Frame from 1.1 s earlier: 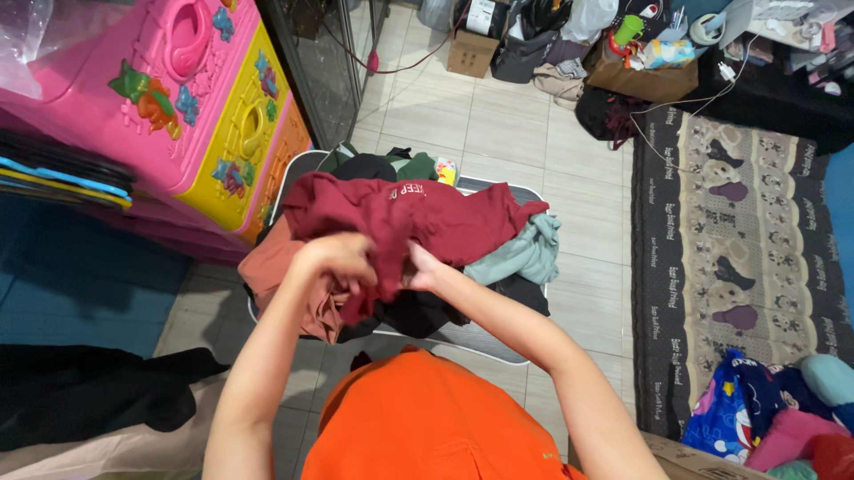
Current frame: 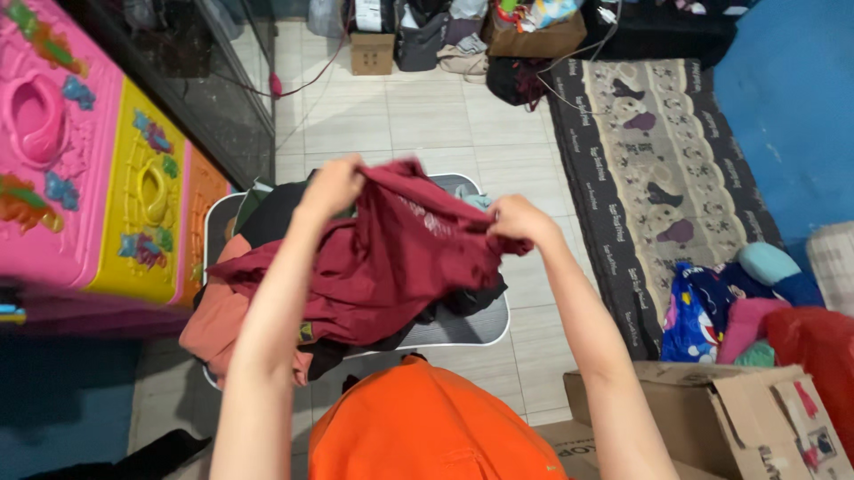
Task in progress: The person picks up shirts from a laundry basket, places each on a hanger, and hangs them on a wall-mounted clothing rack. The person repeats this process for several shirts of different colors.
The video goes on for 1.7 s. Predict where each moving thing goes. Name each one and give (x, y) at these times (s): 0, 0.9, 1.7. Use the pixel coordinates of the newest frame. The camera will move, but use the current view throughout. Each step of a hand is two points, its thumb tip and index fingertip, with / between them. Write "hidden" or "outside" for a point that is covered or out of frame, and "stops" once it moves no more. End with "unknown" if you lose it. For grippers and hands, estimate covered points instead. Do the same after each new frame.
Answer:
maroon T-shirt: (387, 256) (346, 276) (335, 297)
left hand: (359, 177)/(361, 170) (273, 236)/(275, 231) (199, 323)/(196, 311)
right hand: (491, 235)/(487, 220) (421, 215)/(415, 209) (443, 211)/(436, 209)

